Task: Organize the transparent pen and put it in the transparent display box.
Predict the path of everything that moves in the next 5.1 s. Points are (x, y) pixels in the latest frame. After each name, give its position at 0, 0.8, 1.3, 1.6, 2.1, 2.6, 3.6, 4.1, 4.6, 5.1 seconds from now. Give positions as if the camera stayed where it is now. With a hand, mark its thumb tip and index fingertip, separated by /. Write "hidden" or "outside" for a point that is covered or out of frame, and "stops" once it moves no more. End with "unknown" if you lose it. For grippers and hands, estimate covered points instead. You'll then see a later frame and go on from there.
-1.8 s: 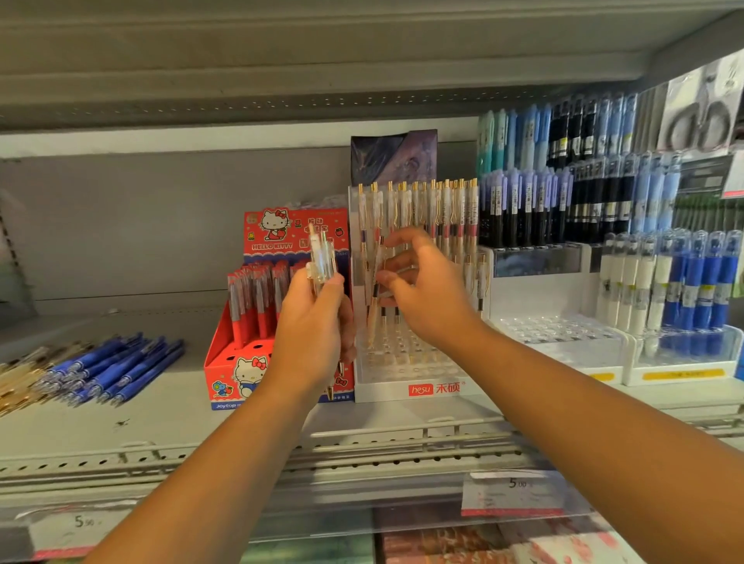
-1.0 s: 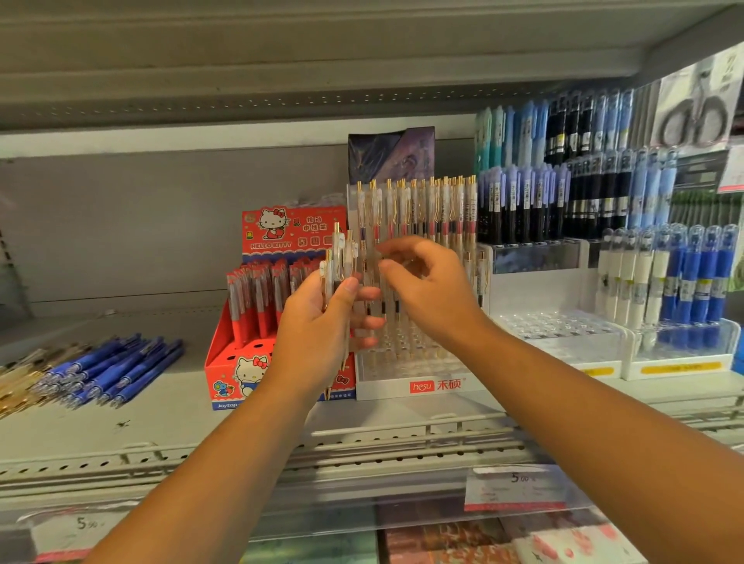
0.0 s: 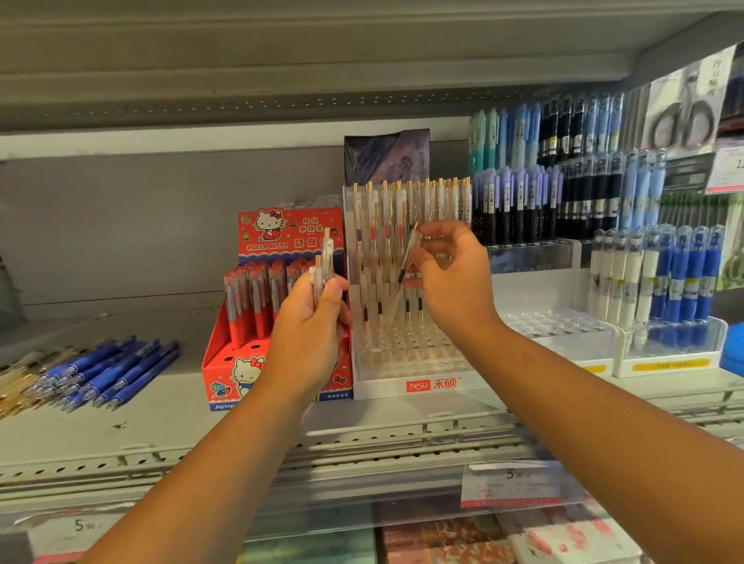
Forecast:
small bunch of transparent pens: (323, 279) (342, 280) (354, 297) (356, 298) (332, 304) (351, 313) hidden hidden hidden hidden
transparent pen with gold trim: (402, 274) (381, 307) hidden hidden hidden hidden hidden hidden hidden hidden
transparent pen with gold trim: hidden hidden (362, 293) (366, 289) (413, 266) (402, 295) hidden hidden hidden hidden
transparent pen with gold trim: hidden hidden hidden hidden hidden hidden (381, 323) (432, 265) (410, 303) hidden
left hand: (332, 276)/(349, 284) (349, 286)/(367, 284) (369, 299)/(386, 291) (371, 299)/(387, 293) (348, 291)/(359, 299) (349, 289)/(372, 282) (387, 303)/(380, 277) (396, 313)/(394, 252) (383, 318)/(385, 251) (376, 312)/(375, 245)
right hand: (415, 247)/(420, 226) (390, 283)/(377, 269) (366, 278)/(364, 262) (369, 277)/(372, 250) (426, 236)/(439, 217) (402, 262)/(405, 242) (378, 279)/(389, 265) (446, 236)/(456, 221) (407, 279)/(406, 263) (415, 269)/(416, 250)

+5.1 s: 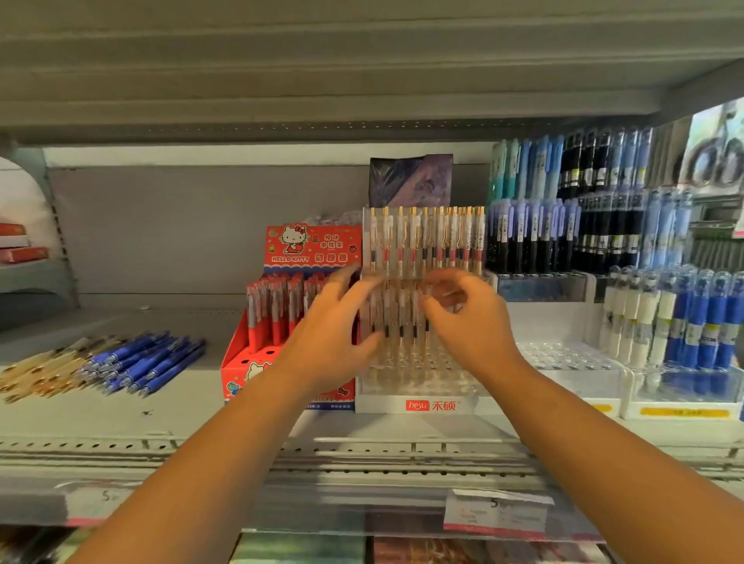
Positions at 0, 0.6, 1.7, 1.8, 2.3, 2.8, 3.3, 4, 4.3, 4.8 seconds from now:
transparent pen with gold trim: hidden hidden hidden hidden hidden hidden (101, 361) (113, 352) (109, 353) (104, 353)
left hand: (382, 331)/(385, 268) (152, 392)/(155, 339) (72, 341)/(60, 352) (81, 350)/(70, 357) (65, 362)/(43, 365) (62, 359)/(30, 371) (64, 364)/(30, 378) (52, 367)/(26, 382) (55, 368)/(27, 379) (65, 361)/(57, 367)
right hand: (422, 293)/(425, 275) (218, 375)/(212, 358) (89, 330)/(102, 334) (100, 332)/(113, 335) (86, 352)/(111, 352) (80, 347)/(92, 348) (90, 336)/(102, 340) (97, 319)/(106, 321) (95, 319)/(102, 321) (91, 317)/(96, 316)

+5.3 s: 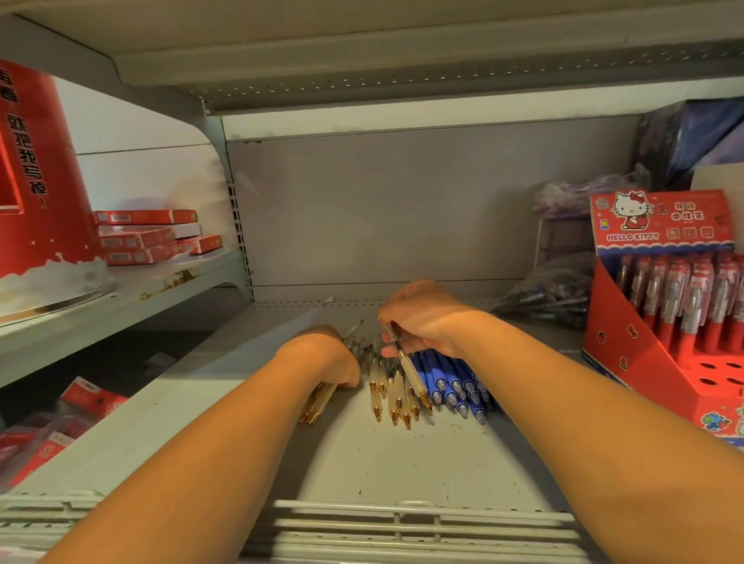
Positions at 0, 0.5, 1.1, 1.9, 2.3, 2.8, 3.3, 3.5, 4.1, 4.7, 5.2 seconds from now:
large bunch of transparent pens: (324, 381) (308, 366) (317, 346) (352, 284) (456, 283) outside outside outside outside outside outside
transparent pen with gold trim: (408, 366) (417, 356) (444, 375) (456, 354) (603, 421) outside hidden outside outside outside outside
left hand: (343, 380)/(336, 374) (325, 368)/(321, 366) (343, 346)/(338, 347) (384, 258)/(390, 260) (505, 252)/(492, 249) outside outside outside outside outside outside
right hand: (379, 320)/(383, 319) (385, 312)/(384, 313) (373, 330)/(373, 339) (387, 274)/(387, 265) (521, 265)/(510, 273) outside unknown

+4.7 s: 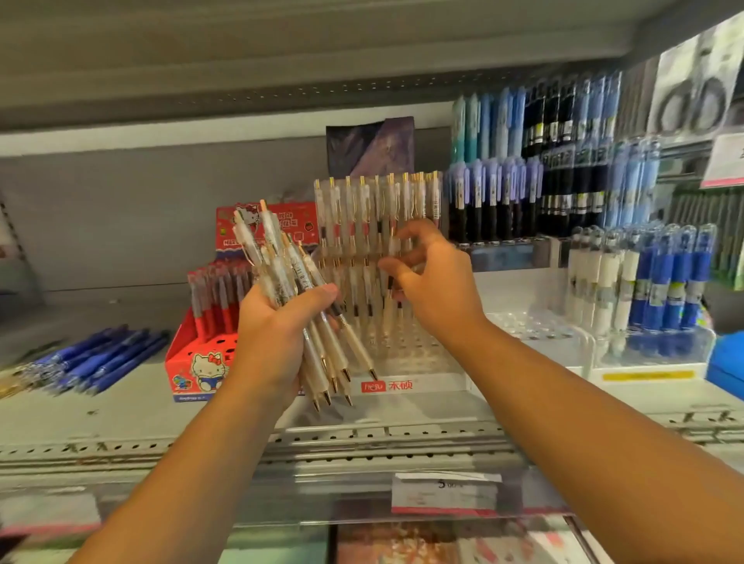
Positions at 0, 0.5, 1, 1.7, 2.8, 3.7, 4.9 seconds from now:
large bunch of transparent pens: (300, 308) (309, 311) (310, 306) (303, 302) (314, 307) (321, 303) (312, 300)
transparent pen with gold trim: (391, 285) (386, 309) hidden hidden hidden hidden hidden
transparent pen with gold trim: hidden hidden (349, 325) (400, 283) (399, 298) hidden hidden
transparent pen with gold trim: hidden hidden hidden hidden hidden (349, 308) (431, 273)
left hand: (336, 291)/(320, 274) (341, 292)/(322, 268) (346, 293)/(330, 267) (339, 284)/(321, 262) (348, 287)/(331, 264) (358, 292)/(343, 261) (342, 289)/(323, 263)
right hand: (383, 258)/(393, 234) (376, 288)/(384, 263) (348, 325)/(342, 293) (395, 288)/(411, 218) (396, 303)/(396, 257) (357, 308)/(349, 257) (430, 242)/(451, 226)

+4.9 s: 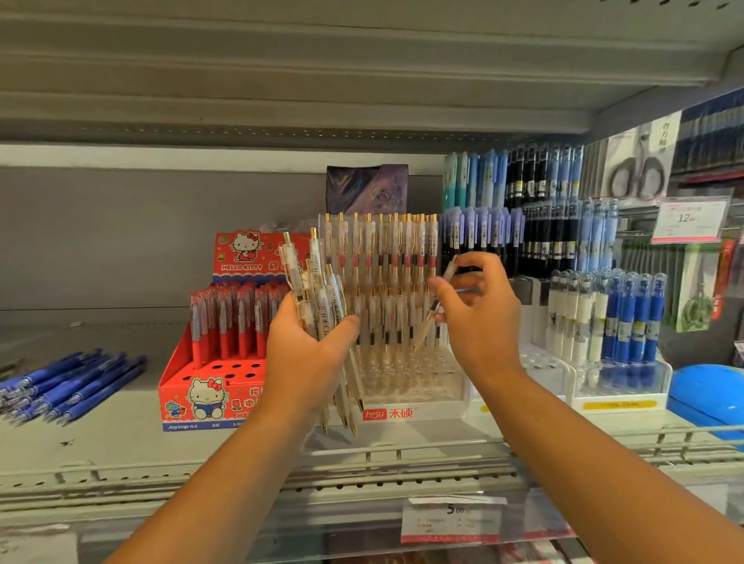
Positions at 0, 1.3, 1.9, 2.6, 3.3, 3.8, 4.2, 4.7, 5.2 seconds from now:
transparent pen with gold trim: (435, 305) (412, 323) hidden hidden hidden hidden hidden hidden hidden
transparent pen with gold trim: hidden hidden (365, 325) (442, 310) (431, 327) hidden hidden hidden hidden
transparent pen with gold trim: hidden hidden hidden hidden hidden hidden (349, 300) (412, 299) (449, 310)
left hand: (354, 316)/(338, 290) (364, 315)/(347, 284) (381, 321)/(361, 287) (357, 333)/(349, 290) (358, 330)/(353, 300) (363, 330)/(353, 289) (369, 330)/(364, 292) (364, 316)/(350, 287) (355, 325)/(350, 300)
right hand: (434, 276)/(454, 262) (409, 304)/(407, 279) (365, 297)/(366, 285) (449, 281)/(456, 264) (434, 309)/(429, 293) (376, 295)/(362, 281) (353, 305)/(341, 272) (414, 272)/(422, 244) (455, 286)/(461, 264)

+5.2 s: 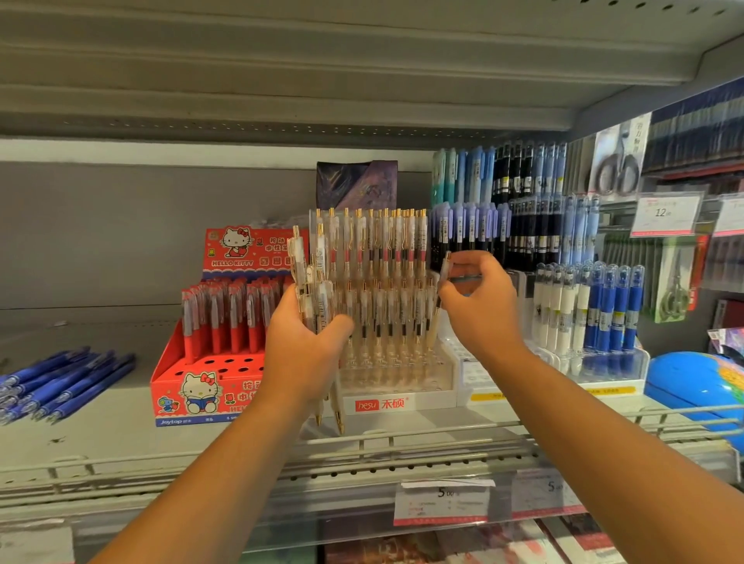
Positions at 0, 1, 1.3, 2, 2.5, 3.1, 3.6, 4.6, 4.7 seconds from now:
large bunch of transparent pens: (316, 314) (309, 316) (299, 312) (285, 306) (284, 306) (267, 316) (269, 312) (261, 314) (260, 315)
transparent pen with gold trim: hidden hidden (330, 330) (357, 294) (347, 294) (322, 326) (328, 330) hidden hidden
left hand: (347, 317)/(342, 293) (334, 298)/(331, 298) (334, 286)/(319, 296) (314, 289)/(304, 280) (309, 292)/(301, 276) (293, 304)/(289, 293) (297, 300)/(293, 296) (282, 285)/(276, 278) (279, 286)/(276, 280)
right hand: (444, 279)/(449, 258) (359, 321)/(362, 294) (328, 349)/(326, 297) (350, 316)/(368, 229) (333, 294)/(357, 233) (319, 317)/(310, 278) (328, 321)/(331, 282) (302, 369)/(300, 310) (309, 365)/(302, 304)

